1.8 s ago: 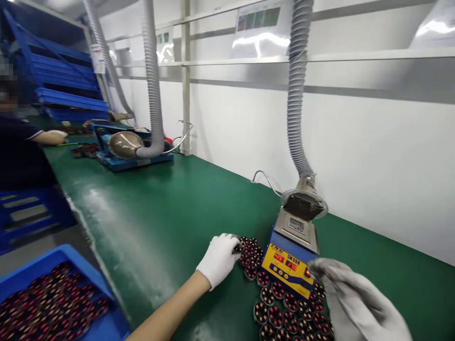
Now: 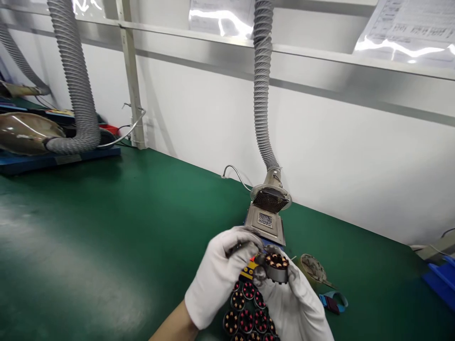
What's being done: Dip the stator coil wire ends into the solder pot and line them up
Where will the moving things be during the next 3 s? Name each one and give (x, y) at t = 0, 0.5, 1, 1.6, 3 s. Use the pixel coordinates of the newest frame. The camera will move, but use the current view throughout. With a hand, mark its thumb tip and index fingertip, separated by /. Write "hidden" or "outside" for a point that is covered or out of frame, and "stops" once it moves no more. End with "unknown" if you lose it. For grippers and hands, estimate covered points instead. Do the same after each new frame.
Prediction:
left hand: (255, 239)/(259, 247) (266, 251)/(266, 260) (251, 241)/(252, 244) (253, 241)/(253, 243) (266, 250)/(260, 228)
right hand: (285, 266)/(271, 251) (278, 263)/(270, 250) (292, 262)/(267, 255) (293, 267)/(269, 257) (263, 276)/(285, 273)

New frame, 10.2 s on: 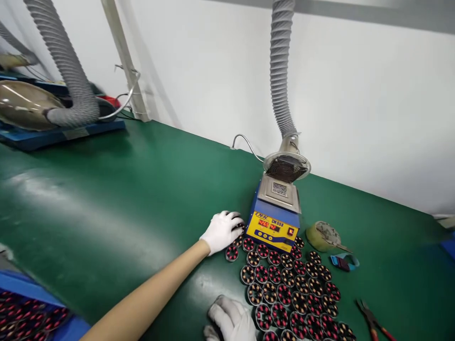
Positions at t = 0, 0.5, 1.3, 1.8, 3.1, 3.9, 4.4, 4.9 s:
round copper-wound stator coil: hidden hidden (257, 279) (347, 251) (322, 246) (310, 230) (310, 235) (317, 231)
small cluster of stator coils: (236, 239) (262, 268) hidden hidden hidden hidden hidden hidden
left hand: (241, 231)/(244, 226) (260, 272)/(257, 248) (252, 292)/(259, 289) (336, 260)/(356, 248) (316, 239)/(329, 240) (295, 211)/(300, 213) (305, 208)/(302, 213) (298, 211)/(297, 204)

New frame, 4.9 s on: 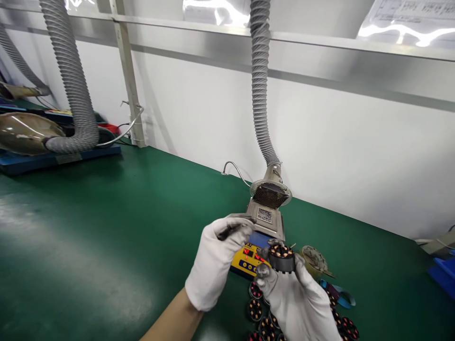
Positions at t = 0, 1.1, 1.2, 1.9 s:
round copper-wound stator coil: (282, 258) (278, 258) (272, 262) (276, 261)
left hand: (262, 239)/(262, 232) (270, 239)/(271, 224) (276, 242)/(281, 236) (266, 239)/(259, 222)
right hand: (296, 255)/(273, 246) (271, 265)/(289, 257) (268, 268)/(275, 263) (270, 269)/(291, 269)

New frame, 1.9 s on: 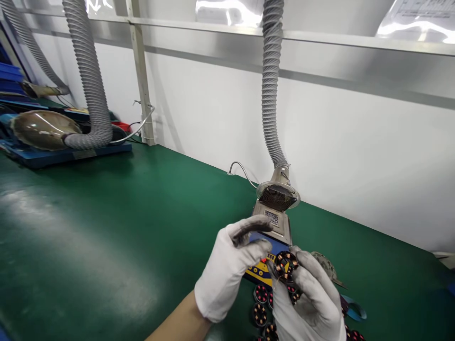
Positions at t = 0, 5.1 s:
round copper-wound stator coil: (286, 266) (255, 311)
left hand: (276, 243)/(269, 225) outside
right hand: (278, 273)/(303, 276) (267, 292)/(248, 289)

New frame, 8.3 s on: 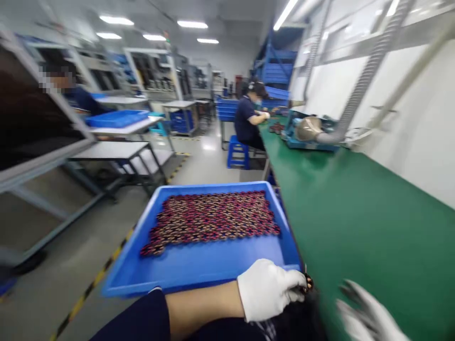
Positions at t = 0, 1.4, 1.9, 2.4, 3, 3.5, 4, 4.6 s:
left hand: (298, 296)/(301, 288) outside unknown

